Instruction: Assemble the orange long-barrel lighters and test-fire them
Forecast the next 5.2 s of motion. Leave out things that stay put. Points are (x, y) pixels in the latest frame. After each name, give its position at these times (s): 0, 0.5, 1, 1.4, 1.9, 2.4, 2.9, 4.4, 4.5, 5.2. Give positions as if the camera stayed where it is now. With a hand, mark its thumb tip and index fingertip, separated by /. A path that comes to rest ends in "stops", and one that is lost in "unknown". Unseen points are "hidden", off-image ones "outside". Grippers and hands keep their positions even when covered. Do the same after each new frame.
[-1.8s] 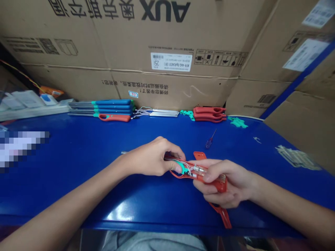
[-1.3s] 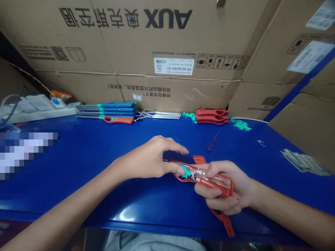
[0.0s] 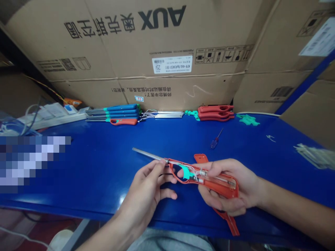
open orange lighter with metal barrel and green trigger: (187, 174) (188, 171) (189, 173) (188, 175) (189, 174) (191, 174) (189, 172) (168, 169) (169, 169) (175, 162)
left hand: (169, 161)/(173, 164) (168, 158)/(167, 154) (164, 160)/(161, 157) (165, 157)/(162, 157) (165, 161)/(164, 159) (163, 161)/(162, 156) (165, 161)/(161, 156) unknown
right hand: (207, 171)/(210, 197) (208, 172)/(191, 178) (212, 172)/(191, 178) (211, 175)/(184, 176) (212, 174)/(187, 174) (215, 174)/(194, 181) (210, 172)/(187, 174) (183, 170)/(180, 171) (184, 169)/(181, 170) (190, 162)/(186, 163)

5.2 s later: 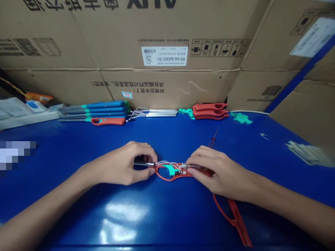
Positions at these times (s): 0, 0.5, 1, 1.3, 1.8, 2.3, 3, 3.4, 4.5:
left hand: (154, 167)/(158, 166) (180, 181)/(184, 170) (180, 179)/(186, 170) (179, 179)/(184, 172) (180, 182)/(186, 172) (179, 180)/(185, 173) (178, 182)/(183, 174) (179, 181)/(183, 173) (178, 170)/(184, 167)
right hand: (189, 168)/(184, 170) (190, 170)/(184, 172) (192, 170)/(188, 171) (195, 169)/(188, 170) (189, 168)/(184, 170) (189, 169)/(185, 173) (191, 170)/(188, 173) (196, 170)/(188, 168) (191, 166)/(184, 166)

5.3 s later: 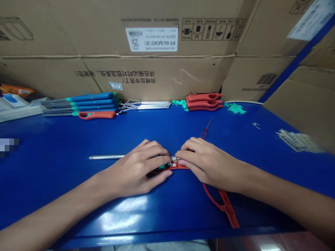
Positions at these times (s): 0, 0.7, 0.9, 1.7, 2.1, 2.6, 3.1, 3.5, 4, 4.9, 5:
orange lighter casing half: (216, 192) (223, 192) (227, 192) stops
left hand: (169, 172)/(174, 164) (170, 172)/(178, 166) (170, 172)/(177, 165) (169, 172)/(175, 167) (169, 172)/(174, 168) (168, 173)/(174, 159) (168, 172)/(174, 161) (168, 173)/(174, 162) (168, 172)/(169, 163) (167, 165)/(171, 158) (167, 163)/(171, 160)
right hand: (182, 160)/(177, 161) (181, 163)/(178, 165) (183, 164)/(178, 166) (182, 165)/(182, 167) (181, 165)/(181, 169) (183, 165)/(185, 170) (184, 163)/(187, 170) (182, 165)/(183, 168) (182, 162)/(181, 162) (181, 158)/(176, 160) (180, 159)/(176, 162)

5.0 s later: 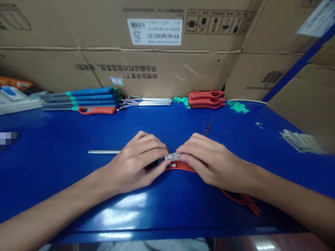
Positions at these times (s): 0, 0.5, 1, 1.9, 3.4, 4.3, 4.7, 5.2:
left hand: (169, 161)/(173, 158) (168, 161)/(173, 161) (167, 160)/(172, 160) (169, 169)/(168, 162) (167, 171)/(172, 168) (167, 171)/(177, 163) (166, 169)/(175, 162) (165, 169)/(173, 157)
right hand: (182, 156)/(177, 160) (181, 157)/(177, 164) (181, 158)/(178, 165) (181, 164)/(180, 164) (187, 164)/(182, 169) (195, 169)/(183, 167) (202, 159)/(195, 162) (198, 161)/(196, 168)

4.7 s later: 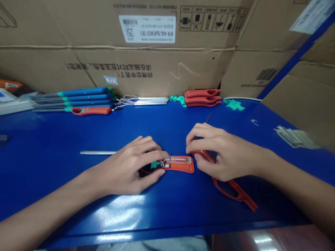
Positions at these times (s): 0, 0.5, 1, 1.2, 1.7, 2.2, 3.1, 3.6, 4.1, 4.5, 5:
open orange lighter with metal barrel and green trigger: (155, 165) (155, 163) (154, 162) (154, 163) (154, 163) (154, 162) (154, 163) (155, 163) (162, 156) stops
orange lighter casing half: (222, 181) (222, 181) (222, 181) (222, 181) (222, 181) (222, 181) (213, 179) (218, 169) (201, 158) stops
left hand: (161, 168)/(171, 161) (161, 168)/(169, 156) (160, 171)/(164, 161) (155, 174)/(159, 158) (128, 161)/(133, 150) (124, 157)/(127, 156) (125, 165)/(124, 161) (126, 165)/(123, 163) (139, 155)/(134, 154) (142, 153)/(140, 152) (142, 152)/(137, 153)
right hand: (198, 156)/(191, 159) (194, 158)/(191, 165) (194, 159)/(188, 159) (197, 165)/(193, 151) (204, 161)/(196, 142) (193, 164)/(185, 144) (194, 167)/(184, 147) (194, 151)/(190, 135) (182, 167)/(187, 162) (185, 164)/(188, 161) (185, 164)/(186, 161)

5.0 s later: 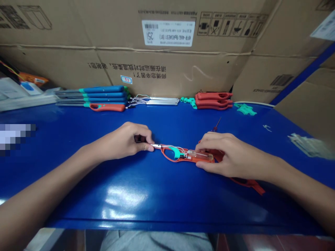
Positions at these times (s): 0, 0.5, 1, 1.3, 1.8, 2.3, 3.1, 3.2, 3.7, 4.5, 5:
open orange lighter with metal barrel and green trigger: (177, 153) (172, 156) (170, 157) stops
left hand: (156, 148)/(151, 149) (150, 154)/(144, 154) (162, 155)/(166, 153) (164, 150)/(169, 150) (164, 149)/(172, 152) (167, 164)/(174, 157) (170, 168)/(171, 157) (171, 169)/(168, 156) (170, 168)/(168, 158) (170, 167)/(175, 159) (168, 167)/(183, 161)
right hand: (198, 163)/(198, 161) (195, 164)/(191, 160) stops

